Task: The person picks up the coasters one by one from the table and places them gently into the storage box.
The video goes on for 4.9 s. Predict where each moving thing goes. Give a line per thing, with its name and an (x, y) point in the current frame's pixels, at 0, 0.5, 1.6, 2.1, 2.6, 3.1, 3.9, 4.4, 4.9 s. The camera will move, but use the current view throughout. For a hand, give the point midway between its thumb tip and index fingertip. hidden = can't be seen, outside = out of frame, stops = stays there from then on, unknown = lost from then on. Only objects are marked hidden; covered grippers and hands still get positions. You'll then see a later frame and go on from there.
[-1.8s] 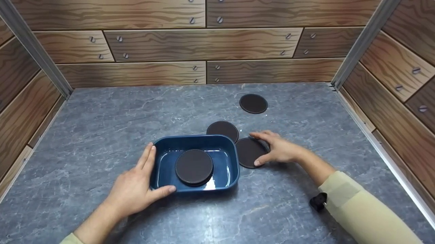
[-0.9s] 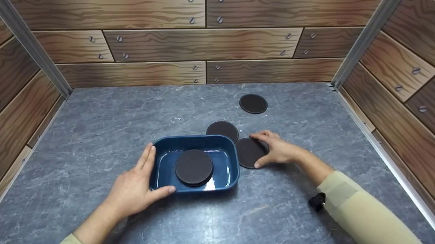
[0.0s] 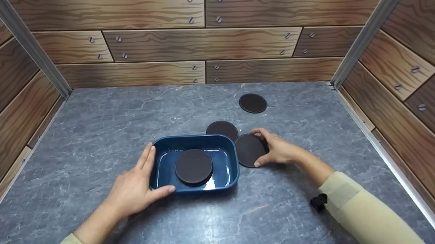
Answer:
dark brown round coaster: (250, 150) (255, 149) (258, 135) (238, 139) (208, 151) (196, 160) (194, 164) stops
right hand: (258, 151) (262, 150) (266, 135) (247, 137) (217, 148) (205, 156) (204, 161) (225, 133) (236, 124)

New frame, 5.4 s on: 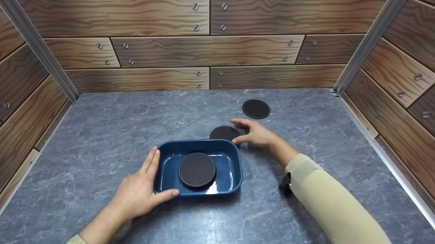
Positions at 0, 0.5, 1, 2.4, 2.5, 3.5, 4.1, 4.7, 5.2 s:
dark brown round coaster: (225, 136) (226, 136) (226, 134) (244, 132) (246, 131) (247, 126) (225, 135) (208, 153) (202, 162)
right hand: (238, 134) (237, 137) (237, 136) (253, 132) (255, 131) (256, 125) (236, 134) (218, 151) (212, 159)

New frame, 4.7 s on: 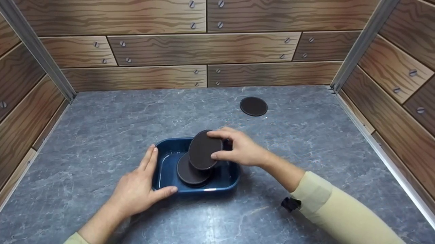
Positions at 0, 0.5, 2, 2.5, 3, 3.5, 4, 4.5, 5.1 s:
dark brown round coaster: (205, 150) (200, 159) (196, 166) stops
right hand: (216, 148) (210, 156) (209, 163) (215, 146) (247, 106) (262, 101) (261, 105) (259, 107) (258, 110)

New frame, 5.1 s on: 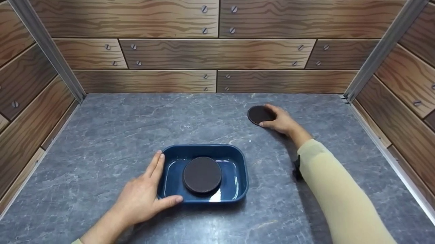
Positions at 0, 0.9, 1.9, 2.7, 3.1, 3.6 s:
dark brown round coaster: (261, 115) (261, 123) (256, 128) (235, 139) (225, 151) (214, 167)
right hand: (268, 118) (267, 125) (263, 125) (244, 135) (232, 146) (222, 160)

